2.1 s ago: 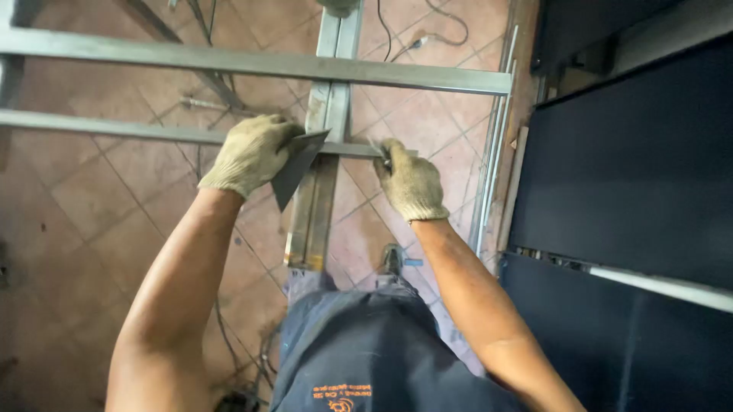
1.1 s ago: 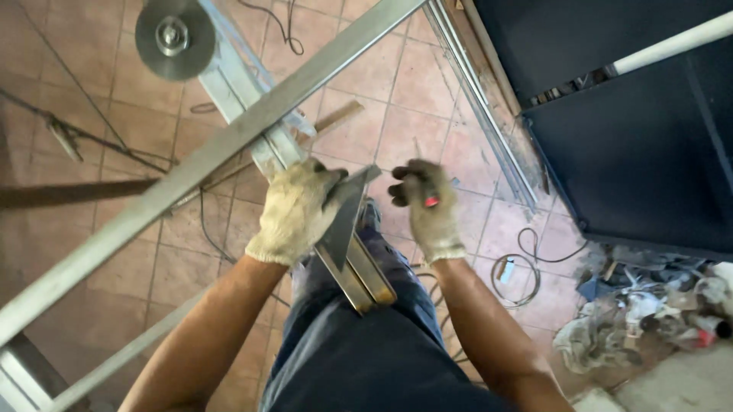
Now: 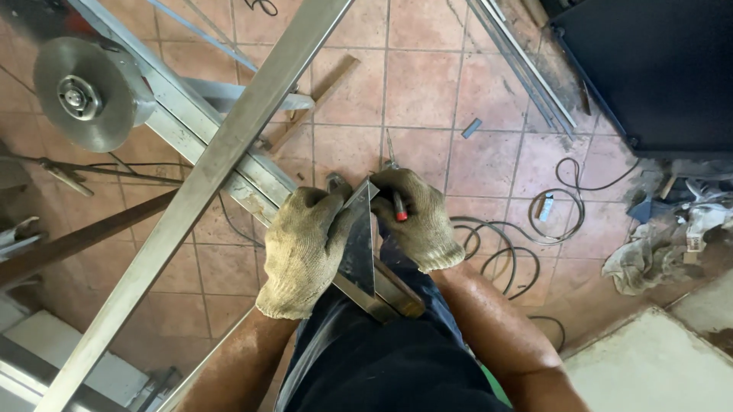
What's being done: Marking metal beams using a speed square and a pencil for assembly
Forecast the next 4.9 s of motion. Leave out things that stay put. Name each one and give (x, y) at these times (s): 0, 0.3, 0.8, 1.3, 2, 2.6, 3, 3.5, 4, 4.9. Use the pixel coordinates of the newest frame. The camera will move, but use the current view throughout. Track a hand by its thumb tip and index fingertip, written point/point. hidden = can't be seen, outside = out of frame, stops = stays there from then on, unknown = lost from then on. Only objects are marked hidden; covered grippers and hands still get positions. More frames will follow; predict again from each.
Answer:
red-capped metal scriber: (395, 183) (437, 225) (408, 237) (402, 235) (400, 234) (403, 239) (400, 236) (414, 250) (410, 234) (402, 230)
long rectangular steel tube: (208, 362) (211, 356) (215, 349) (211, 349) stops
right hand: (367, 200)/(374, 175) (396, 215)/(402, 197) (381, 240)/(395, 228) (379, 240)/(392, 228) (377, 232)/(390, 220) (383, 235)/(396, 228) (379, 240)/(393, 226) (404, 256)/(420, 253) (390, 246)/(399, 223) (388, 245)/(392, 240)

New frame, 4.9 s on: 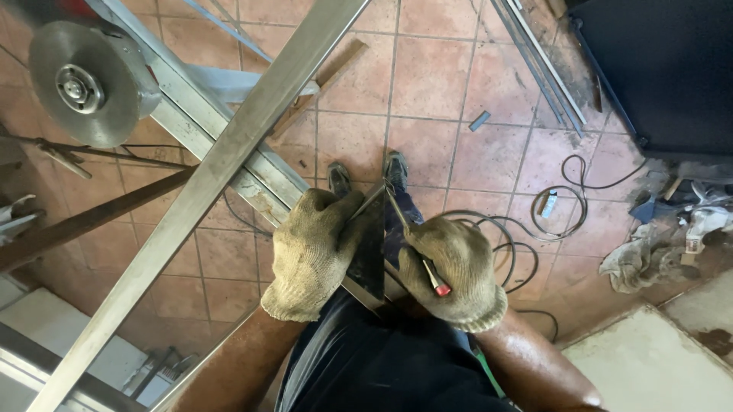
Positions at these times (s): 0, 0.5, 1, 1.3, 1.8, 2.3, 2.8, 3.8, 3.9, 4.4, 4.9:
triangular metal speed square: (369, 245) (368, 246) (368, 246) (368, 246) (367, 249) (366, 245) (371, 259) (383, 236) (379, 230) (427, 184) (376, 222)
red-capped metal scriber: (417, 243) (420, 243) (428, 251) (417, 244) (417, 245) (489, 259) (399, 195) (426, 205) (426, 205) (500, 186) (504, 206)
long rectangular steel tube: (213, 353) (215, 354) (213, 353) (214, 352) (211, 356) (216, 359) (213, 389) (246, 365) (243, 364) (246, 339) (252, 341)
left hand: (366, 223)/(364, 202) (368, 221)/(365, 199) (367, 225)/(361, 202) (367, 224)/(363, 202) (364, 224)/(360, 199) (360, 216)/(353, 207) (357, 259)/(341, 237) (319, 314)/(307, 295) (321, 308)/(306, 288) (317, 299)/(306, 274) (404, 244)/(388, 239)
right hand: (402, 259)/(406, 252) (402, 241)/(403, 230) (419, 258)/(415, 239) (388, 248)/(401, 226) (397, 263)/(403, 241) (450, 239)/(448, 227) (382, 227)/(374, 201) (403, 228)/(403, 216) (401, 223)/(404, 212) (456, 193)/(462, 180) (462, 210)/(469, 190)

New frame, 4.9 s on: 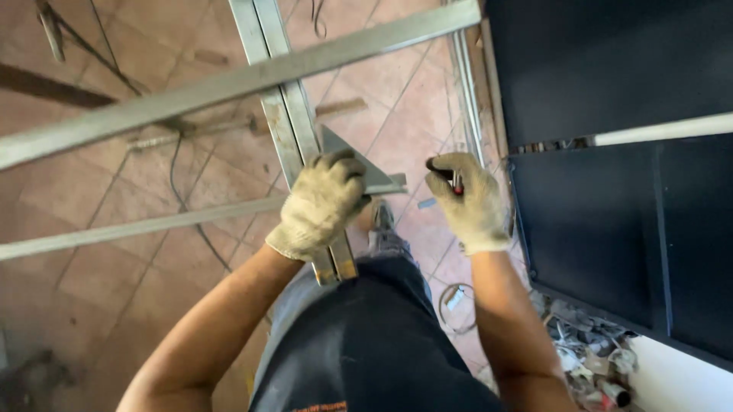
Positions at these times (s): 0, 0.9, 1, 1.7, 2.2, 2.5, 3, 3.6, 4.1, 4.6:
red-capped metal scriber: (456, 181) (417, 165) (417, 165) (416, 163) (416, 162) (418, 157) (459, 177) (451, 181) (455, 182) (476, 182)
long rectangular steel tube: (200, 216) (273, 186) (273, 186) (274, 182) (274, 180) (273, 183) (270, 182) (269, 180) (268, 181) (279, 176)
left hand: (369, 198)/(360, 186) (380, 197)/(365, 190) (379, 196)/(365, 189) (379, 196)/(363, 187) (381, 197)/(365, 187) (378, 197)/(362, 188) (377, 194)/(365, 186) (377, 184)/(367, 182) (376, 187)/(367, 184) (383, 188)/(369, 183)
right hand: (427, 174)/(437, 161) (395, 195)/(395, 173) (395, 197)/(393, 175) (397, 195)/(393, 175) (396, 195)/(393, 174) (399, 192)/(395, 168) (445, 188)/(444, 175) (437, 184)/(436, 175) (441, 194)/(440, 183) (465, 197)/(461, 185)

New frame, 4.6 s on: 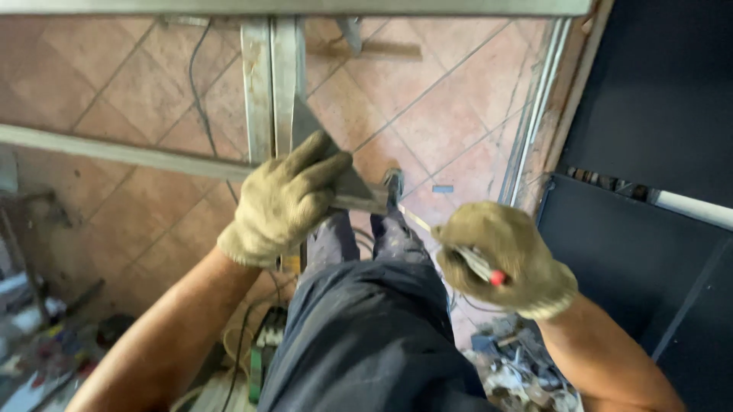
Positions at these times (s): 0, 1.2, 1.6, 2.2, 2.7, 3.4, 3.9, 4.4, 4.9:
triangular metal speed square: (326, 165) (327, 161) (325, 168) (267, 165) (304, 189) (344, 223) (377, 199) (370, 157) (387, 176)
red-capped metal scriber: (458, 248) (497, 252) (468, 222) (422, 172) (432, 172) (392, 238) (434, 257) (444, 210) (447, 209)
long rectangular steel tube: (192, 165) (186, 166) (179, 181) (157, 180) (184, 192) (188, 240) (189, 203) (206, 181) (238, 204)
left hand: (342, 209)/(332, 193) (345, 207)/(337, 186) (348, 214)/(330, 194) (251, 170)/(243, 153) (263, 184)/(268, 172) (312, 335)/(292, 324) (354, 193)/(353, 188) (351, 198)/(331, 178) (368, 208)/(395, 172)
right hand: (436, 261)/(438, 244) (464, 250)/(463, 239) (434, 221)/(437, 204) (393, 187)/(402, 168) (399, 191)/(405, 177) (371, 232)/(385, 226) (411, 234)/(428, 242) (409, 202)/(437, 202) (413, 206)/(434, 207)

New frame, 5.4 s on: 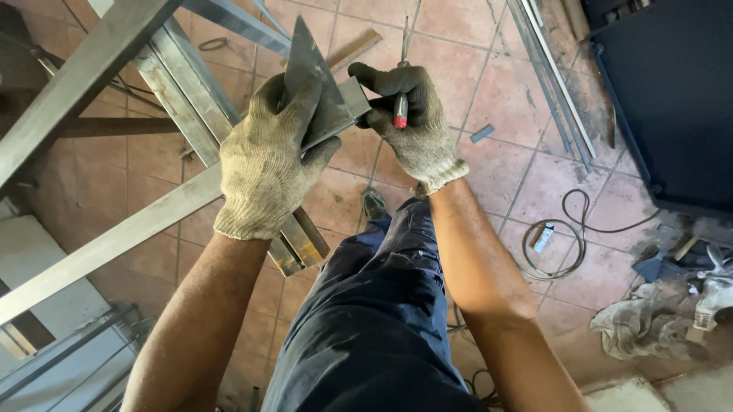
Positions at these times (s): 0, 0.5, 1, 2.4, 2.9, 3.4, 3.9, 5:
triangular metal speed square: (313, 89) (311, 87) (311, 89) (307, 86) (296, 95) (262, 201) (136, 271) (220, 175)
red-capped metal scriber: (402, 85) (400, 81) (404, 67) (382, 100) (457, 78) (275, 148) (149, 259) (237, 161)
long rectangular steel tube: (183, 199) (179, 196) (168, 189) (133, 181) (131, 202) (209, 193) (209, 193) (250, 170)
left hand: (332, 146)/(315, 81) (332, 142)/(316, 79) (337, 139)/(314, 88) (322, 148)/(310, 74) (319, 155)/(285, 80) (310, 235)/(251, 198) (103, 279)/(165, 269) (104, 243)/(130, 222)
right hand: (366, 116)/(386, 94) (364, 115)/(381, 95) (384, 96)/(376, 62) (366, 107)/(372, 95) (414, 101)/(426, 79) (267, 189)/(244, 172) (140, 294)/(136, 253) (213, 178)/(224, 154)

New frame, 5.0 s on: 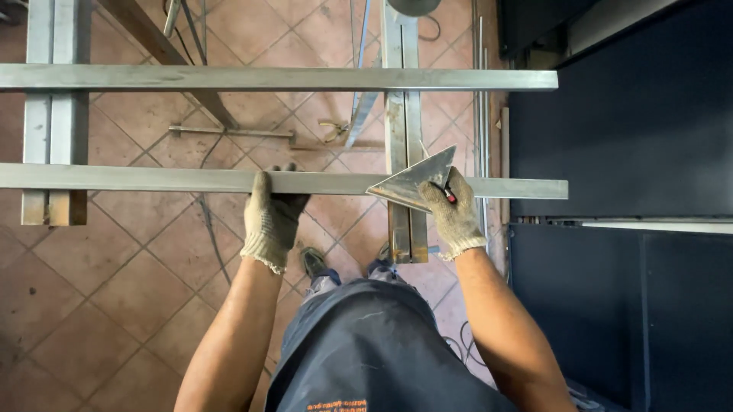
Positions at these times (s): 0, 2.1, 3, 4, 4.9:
triangular metal speed square: (417, 183) hidden (369, 177) (364, 195) (405, 208)
red-capped metal scriber: (441, 183) hidden hidden (423, 193) (444, 195)
long rectangular steel tube: (281, 182) (213, 184) (242, 207) (283, 214) (302, 219)
left hand: (263, 173)/(277, 169) (318, 210)/(305, 195) (334, 231)/(331, 165) (383, 206)/(380, 186) (378, 222)/(361, 211)

